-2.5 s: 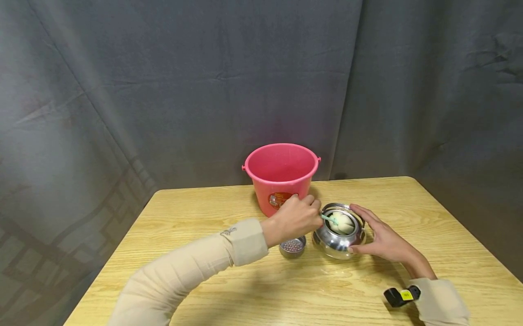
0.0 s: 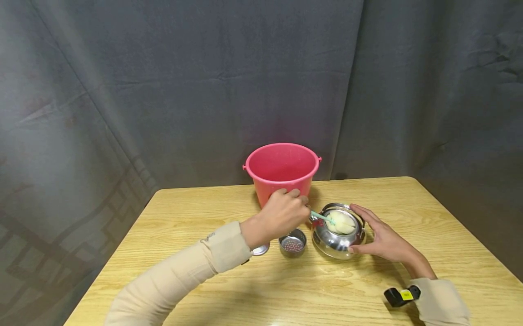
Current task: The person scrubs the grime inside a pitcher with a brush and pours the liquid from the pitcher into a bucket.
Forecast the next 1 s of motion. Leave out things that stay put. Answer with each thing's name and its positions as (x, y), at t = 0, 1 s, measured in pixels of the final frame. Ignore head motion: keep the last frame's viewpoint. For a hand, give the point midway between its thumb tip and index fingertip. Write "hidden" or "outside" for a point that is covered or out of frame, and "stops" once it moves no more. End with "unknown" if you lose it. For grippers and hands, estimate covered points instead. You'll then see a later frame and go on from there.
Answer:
left hand: (304, 211) (294, 216)

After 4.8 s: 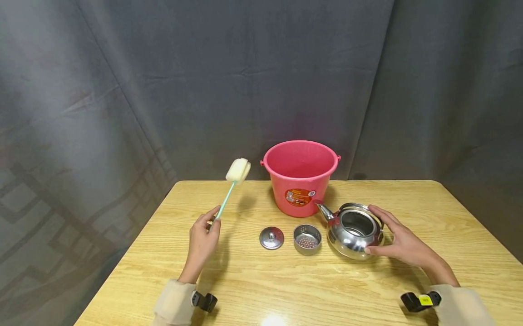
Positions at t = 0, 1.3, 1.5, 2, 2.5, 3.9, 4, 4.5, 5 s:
sponge brush with green handle: (229, 193) (226, 205) (226, 208) (226, 209) stops
left hand: (220, 215) (221, 218) (222, 221) (222, 227) (223, 233) (349, 209) (347, 208) (347, 210) (351, 220)
right hand: (373, 229) (373, 229) (373, 229) (373, 229) (373, 229) (387, 224) (391, 222) (391, 231) (395, 234)

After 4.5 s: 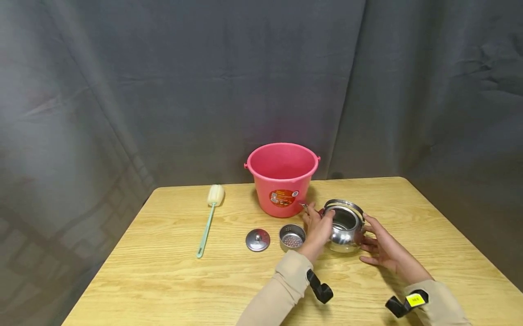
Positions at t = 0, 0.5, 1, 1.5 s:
left hand: (329, 207) (334, 217) (339, 213) (327, 202)

